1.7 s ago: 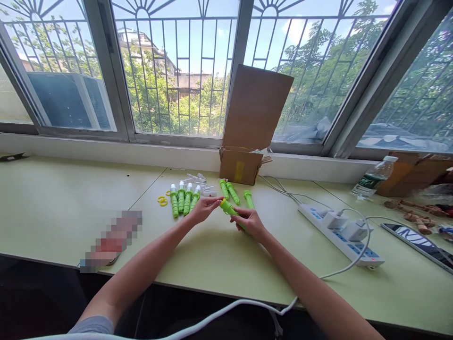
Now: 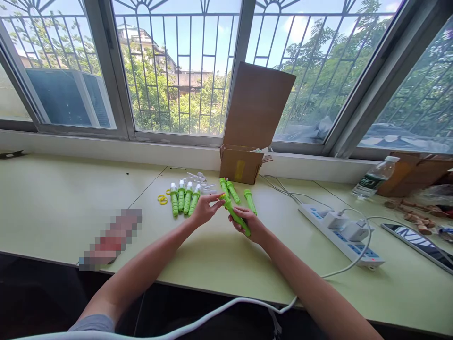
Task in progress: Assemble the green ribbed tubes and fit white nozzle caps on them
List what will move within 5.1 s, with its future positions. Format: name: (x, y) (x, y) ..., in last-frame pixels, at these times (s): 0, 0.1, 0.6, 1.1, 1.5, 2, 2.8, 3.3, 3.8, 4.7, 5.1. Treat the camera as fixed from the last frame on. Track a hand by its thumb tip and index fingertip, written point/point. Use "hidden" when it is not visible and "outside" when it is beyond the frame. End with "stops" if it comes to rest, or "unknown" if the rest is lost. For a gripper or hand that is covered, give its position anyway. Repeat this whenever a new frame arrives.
left hand: (225, 202)/(227, 194) (226, 204)/(227, 195) (225, 203)/(225, 196) (226, 203)/(221, 201) stops

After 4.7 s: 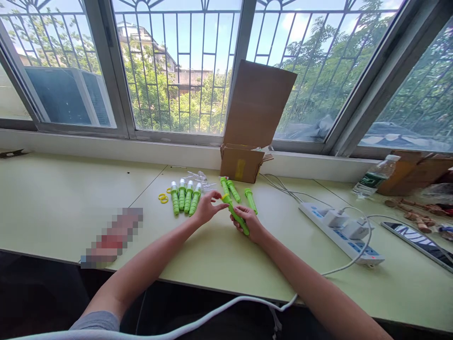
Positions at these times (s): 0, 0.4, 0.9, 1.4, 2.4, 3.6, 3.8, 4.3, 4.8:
right hand: (234, 208)/(233, 213) (233, 209)/(231, 213) (226, 213)/(229, 218) stops

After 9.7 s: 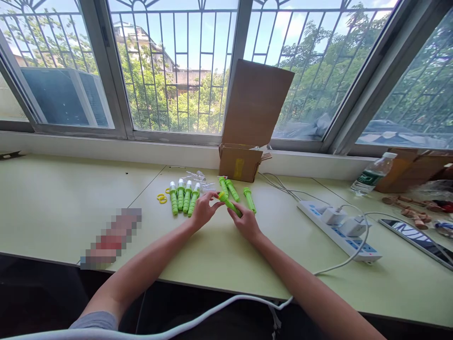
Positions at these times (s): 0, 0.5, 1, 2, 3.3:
right hand: (229, 210)/(226, 204) (230, 209)/(228, 211) (231, 208)/(234, 216) (235, 206)/(228, 210) (229, 210)/(231, 218)

